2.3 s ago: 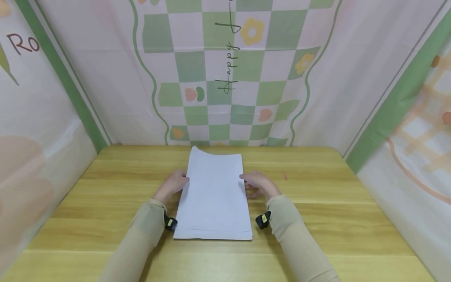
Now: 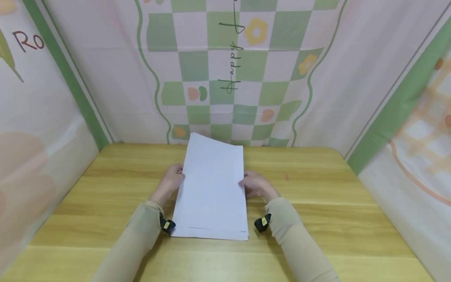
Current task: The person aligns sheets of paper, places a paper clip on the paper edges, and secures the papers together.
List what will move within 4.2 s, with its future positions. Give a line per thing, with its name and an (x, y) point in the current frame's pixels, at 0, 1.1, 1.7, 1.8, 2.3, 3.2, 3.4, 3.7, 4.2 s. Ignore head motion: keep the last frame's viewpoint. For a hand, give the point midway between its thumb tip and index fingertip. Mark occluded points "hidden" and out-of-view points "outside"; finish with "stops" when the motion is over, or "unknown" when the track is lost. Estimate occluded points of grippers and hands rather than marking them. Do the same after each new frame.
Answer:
stack of white paper sheets: (213, 186) (212, 174) (212, 169) (212, 169) (212, 164) (214, 156) stops
left hand: (194, 172) (193, 162) (192, 158) (192, 158) (190, 155) (190, 150) stops
right hand: (249, 181) (249, 166) (250, 161) (250, 160) (249, 155) (252, 148) stops

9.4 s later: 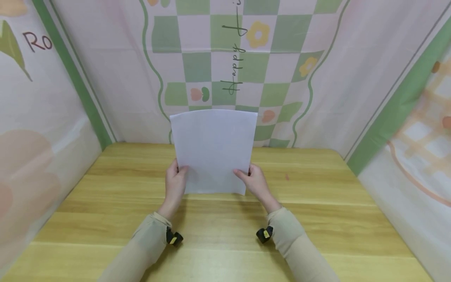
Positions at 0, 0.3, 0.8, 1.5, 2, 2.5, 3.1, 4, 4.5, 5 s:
left hand: (196, 161) (196, 161) (195, 164) (196, 170) (197, 173) (199, 171) (198, 165) (197, 163) (197, 159) (197, 158)
right hand: (245, 167) (245, 167) (246, 170) (247, 177) (247, 177) (247, 176) (246, 169) (247, 167) (246, 164) (246, 162)

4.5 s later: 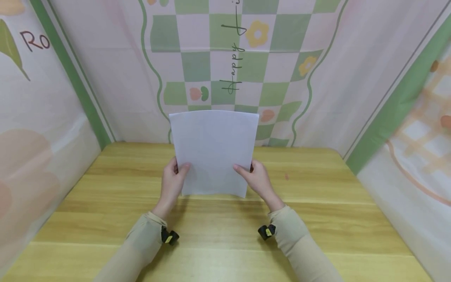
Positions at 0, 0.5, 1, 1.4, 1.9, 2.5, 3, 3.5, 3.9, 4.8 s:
left hand: (196, 159) (197, 157) (196, 157) (196, 156) (193, 153) (192, 153) (191, 148) (191, 142) (191, 142) (189, 137)
right hand: (246, 163) (245, 162) (245, 162) (245, 160) (246, 154) (246, 152) (246, 149) (247, 145) (247, 144) (249, 138)

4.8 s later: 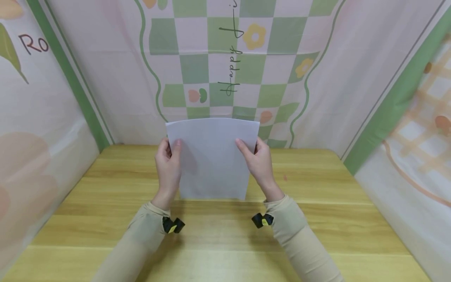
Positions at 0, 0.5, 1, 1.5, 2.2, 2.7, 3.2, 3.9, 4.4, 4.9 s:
left hand: (188, 139) (187, 136) (187, 135) (186, 131) (184, 130) (184, 126) (185, 122) stops
right hand: (248, 139) (247, 138) (248, 137) (248, 135) (247, 133) (249, 129) (251, 127) (256, 126) stops

